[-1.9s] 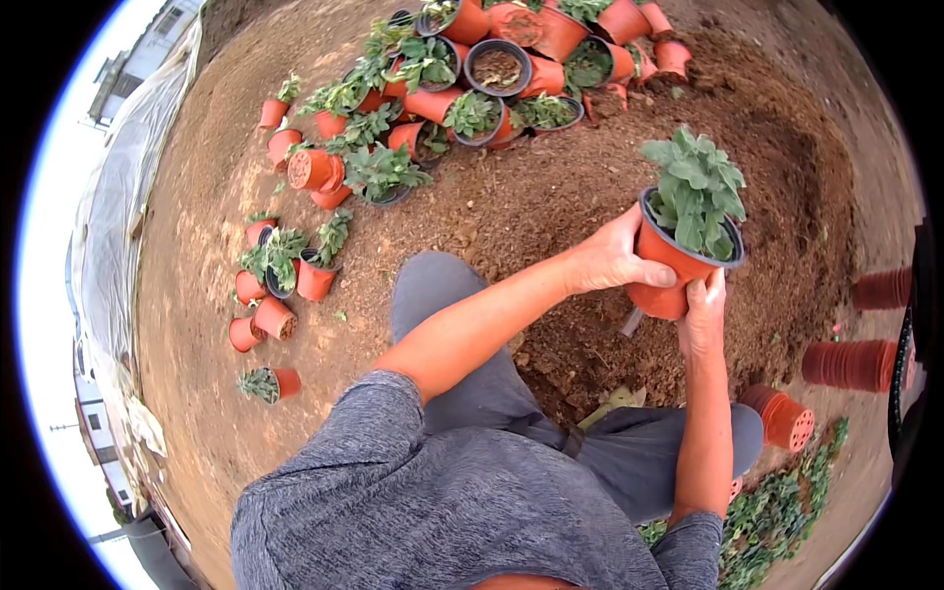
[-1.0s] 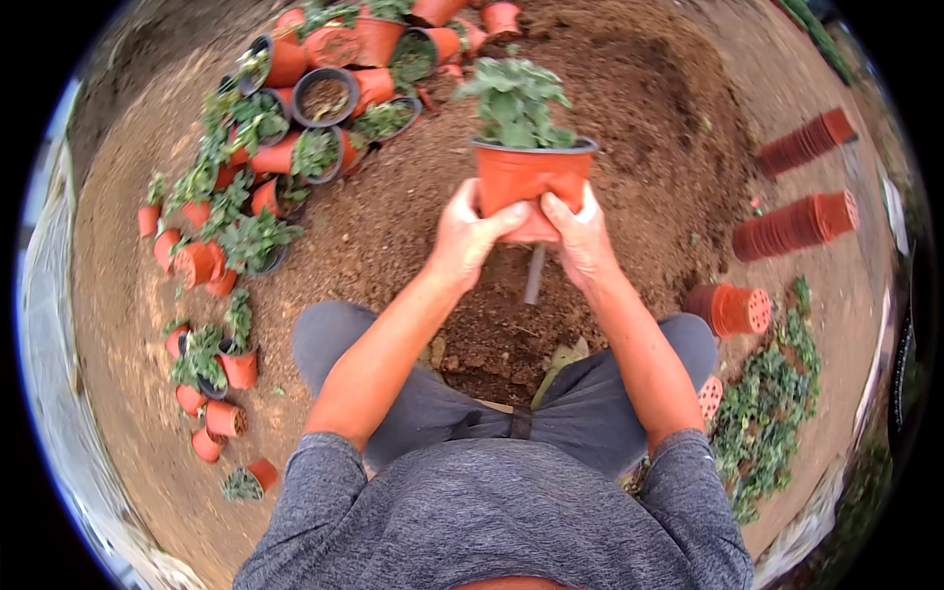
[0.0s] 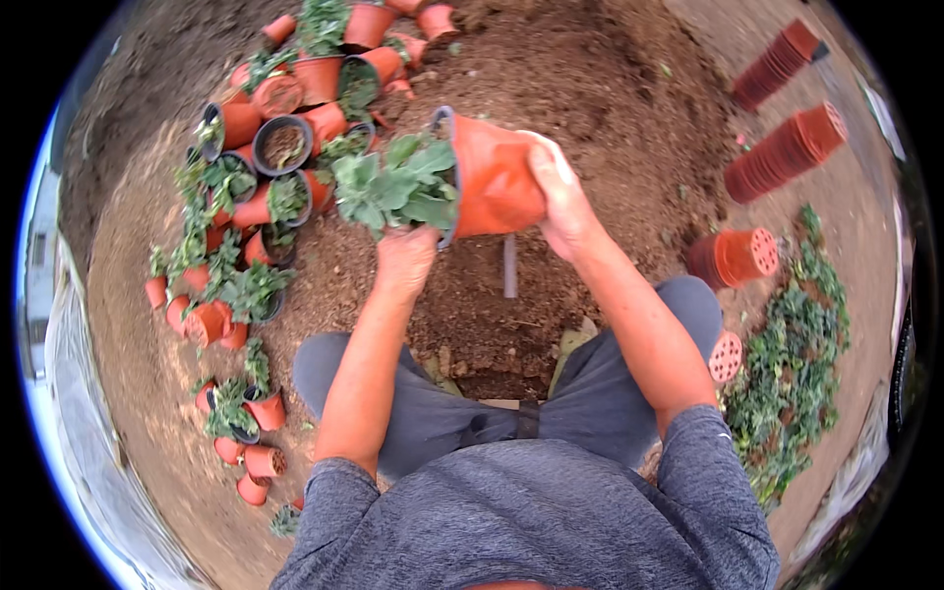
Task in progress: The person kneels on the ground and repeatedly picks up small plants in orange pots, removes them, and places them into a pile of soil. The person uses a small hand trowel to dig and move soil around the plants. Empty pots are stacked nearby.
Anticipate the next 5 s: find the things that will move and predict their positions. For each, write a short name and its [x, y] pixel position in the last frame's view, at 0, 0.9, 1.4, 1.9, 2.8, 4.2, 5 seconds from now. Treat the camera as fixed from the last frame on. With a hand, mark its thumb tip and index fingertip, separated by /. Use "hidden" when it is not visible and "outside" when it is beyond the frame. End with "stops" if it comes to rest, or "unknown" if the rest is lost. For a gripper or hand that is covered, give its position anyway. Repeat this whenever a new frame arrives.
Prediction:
orange plastic pot: [491, 177] [490, 184] [496, 160] [574, 81] [705, 340] [730, 358] [730, 358]
small leafy plant: [395, 186] [287, 158] [309, 143] [292, 137] [352, 116] hidden hidden
orange plastic pot: [265, 305] [265, 305] [265, 305] [265, 305] hidden [283, 297] [329, 218]
broad-leaved plant: [251, 291] [251, 291] [251, 291] [251, 291] [251, 291] [264, 290] [280, 160]
left hand: [432, 218]/[420, 192] [343, 163]/[318, 135] [339, 157]/[320, 136] [311, 146]/[318, 136] [351, 154]/[354, 147] [297, 319]/[283, 310] [337, 259]/[318, 240]
right hand: [532, 146]/[515, 135] [534, 159]/[497, 162] [554, 134]/[533, 129] [608, 83]/[652, 37] [709, 332]/[740, 315] [767, 333]/[773, 334] [460, 222]/[462, 155]

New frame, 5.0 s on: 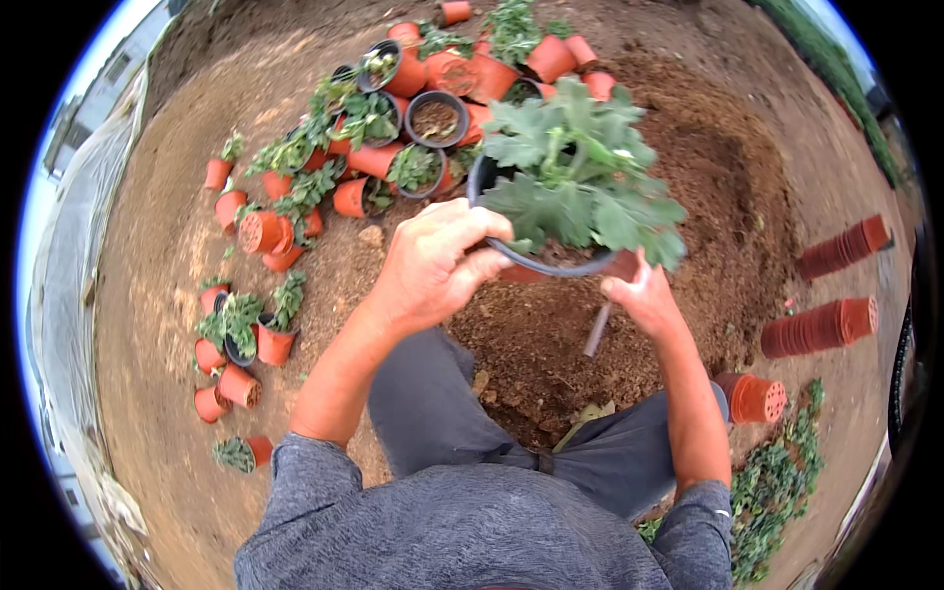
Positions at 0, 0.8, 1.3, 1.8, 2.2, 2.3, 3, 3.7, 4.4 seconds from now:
orange plastic pot: [549, 229] [684, 272] [672, 283] [679, 295] [673, 289] [657, 296] [622, 285] [637, 265] [782, 399]
broad-leaved plant: [583, 170] [688, 207] [673, 212] [696, 220] [667, 224] [641, 228] [579, 205] [510, 130] [499, 162]
left hand: [503, 258]/[499, 235] [647, 279]/[616, 218] [631, 296]/[623, 243] [634, 318]/[630, 232] [620, 291]/[611, 215] [624, 300]/[614, 235] [606, 249]/[599, 219] [555, 164]/[541, 145] [507, 197]/[505, 172]
right hand: [605, 282]/[611, 227] [669, 269]/[661, 243] [636, 310]/[642, 253] [684, 275]/[634, 248] [695, 277]/[649, 251] [684, 276]/[645, 253] [653, 264]/[621, 248] [672, 260]/[648, 243] [793, 391]/[819, 383]

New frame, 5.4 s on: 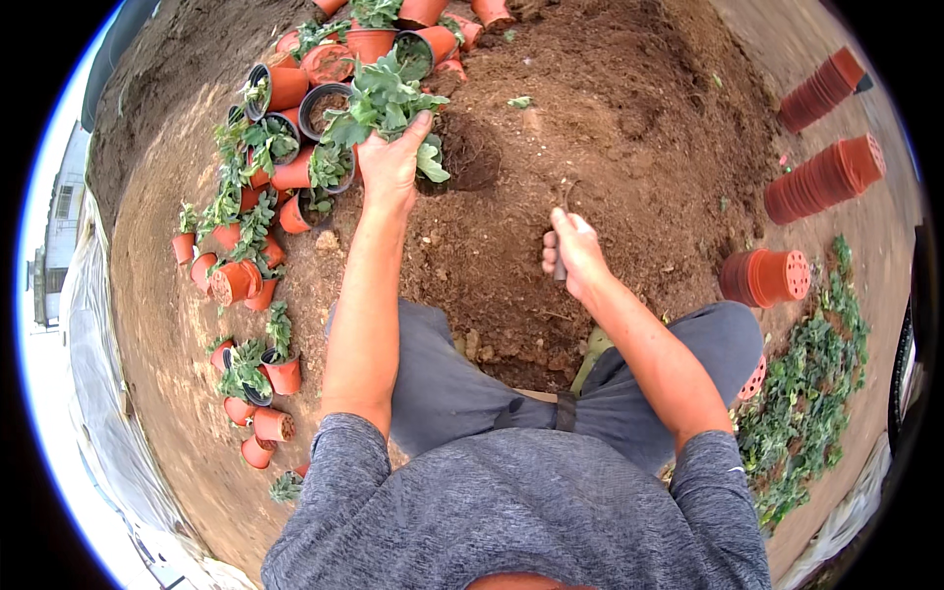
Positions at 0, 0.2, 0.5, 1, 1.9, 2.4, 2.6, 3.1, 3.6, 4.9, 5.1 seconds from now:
broad-leaved plant: [383, 103] [375, 104] [383, 105] [366, 108] [361, 113] [361, 109] [345, 110] [346, 108] [374, 109] [323, 103] [334, 103]
metal hand trowel: [562, 236] [566, 168] [514, 183] [605, 169] [526, 210] [525, 211] [568, 191] [544, 187] [564, 170] [574, 181] [474, 225]
left hand: [428, 115]/[408, 95] [423, 116]/[402, 96] [415, 125]/[399, 110] [396, 135]/[383, 118] [387, 139]/[375, 127] [396, 134]/[381, 112] [385, 131]/[369, 111] [385, 124]/[372, 105] [392, 142]/[388, 122] [362, 113]/[347, 95] [366, 114]/[347, 95]
right hand: [554, 211]/[547, 221] [584, 194]/[557, 201] [529, 242]/[526, 232] [556, 235]/[564, 216] [540, 282]/[539, 260] [541, 271]/[539, 251] [559, 263]/[556, 245] [548, 258]/[546, 240] [565, 248]/[566, 227] [558, 260]/[563, 238] [513, 283]/[512, 255]

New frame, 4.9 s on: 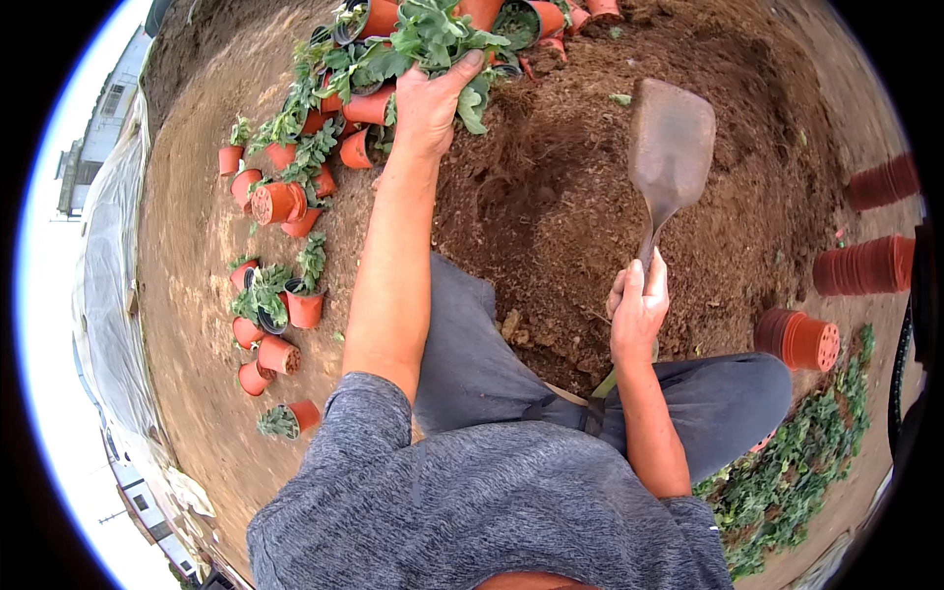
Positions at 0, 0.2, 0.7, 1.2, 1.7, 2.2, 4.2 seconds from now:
broad-leaved plant: [440, 37] [450, 40] [375, 52] [379, 87] hidden hidden hidden
metal hand trowel: [662, 192] [544, 205] [516, 232] [677, 181] [610, 186] [655, 76] [655, 76]
orange plastic pot: [305, 308] [305, 308] [305, 308] [305, 308] [305, 308] [297, 312] [648, 178]
tall leafy plant: [313, 260] [313, 260] [313, 260] [313, 260] [313, 260] [313, 263] [667, 50]
left hand: [481, 58]/[465, 36] [484, 61]/[466, 36] [414, 46]/[413, 40] [420, 75]/[407, 74] [600, 225]/[615, 177] [332, 304]/[326, 297] [655, 206]/[632, 137]
right hand: [631, 264]/[639, 243] [582, 274]/[588, 246] [574, 290]/[583, 265] [651, 221]/[663, 206] [661, 233]/[661, 221] [770, 214]/[773, 199] [670, 200]/[667, 156]

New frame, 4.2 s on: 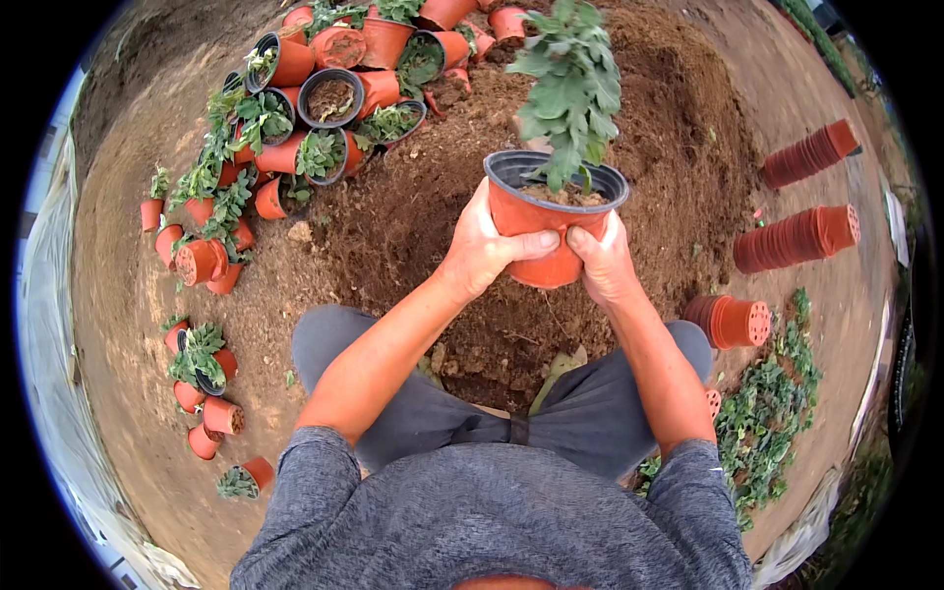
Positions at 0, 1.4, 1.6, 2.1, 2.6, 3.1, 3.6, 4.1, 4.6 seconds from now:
orange plastic pot: [550, 221] [555, 192] [560, 180] [579, 198] [556, 207] [624, 193] [725, 392] [707, 404] [707, 404]
tall leafy plant: [568, 88] [549, 79] [521, 58] [450, 146] [416, 183] [300, 125] [290, 146] [308, 147] [373, 135]
left hand: [561, 240]/[536, 172] [561, 229]/[539, 169] [564, 234]/[540, 157] [533, 205]/[521, 154] [526, 194]/[508, 143] [377, 116]/[379, 109] [314, 124]/[333, 113] [357, 142]/[380, 131] [460, 149]/[464, 131]
right hand: [575, 231]/[571, 182] [567, 223]/[577, 179] [648, 195]/[579, 169] [626, 194]/[599, 174] [611, 189]/[576, 171] [648, 187]/[670, 162] [726, 384]/[757, 366] [728, 346]/[761, 333] [494, 196]/[512, 136]

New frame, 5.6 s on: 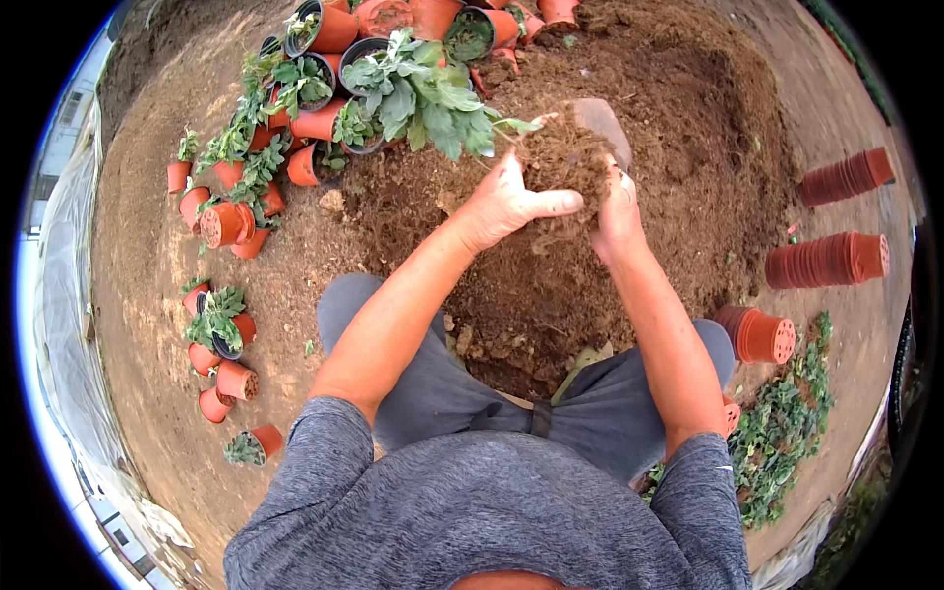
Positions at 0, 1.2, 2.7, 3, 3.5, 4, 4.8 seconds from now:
tall leafy plant: [435, 100] [709, 154] [762, 173] [765, 164] [766, 178] [701, 140] hidden
orange pot with soil and withered stem: [363, 63] [363, 63] [363, 63] [363, 63] [363, 63] [374, 68] [512, 123]
left hand: [587, 199]/[557, 130] [573, 186]/[564, 136] [577, 250]/[592, 235] [520, 200]/[520, 165] [403, 152]/[388, 139] [358, 111]/[363, 95] [463, 146]/[472, 135]
right hand: [596, 156]/[577, 145] [603, 158]/[614, 143] [695, 105]/[685, 97] [694, 108]/[681, 103] [720, 118]/[706, 108] [663, 181]/[656, 188] [710, 252]/[716, 222]

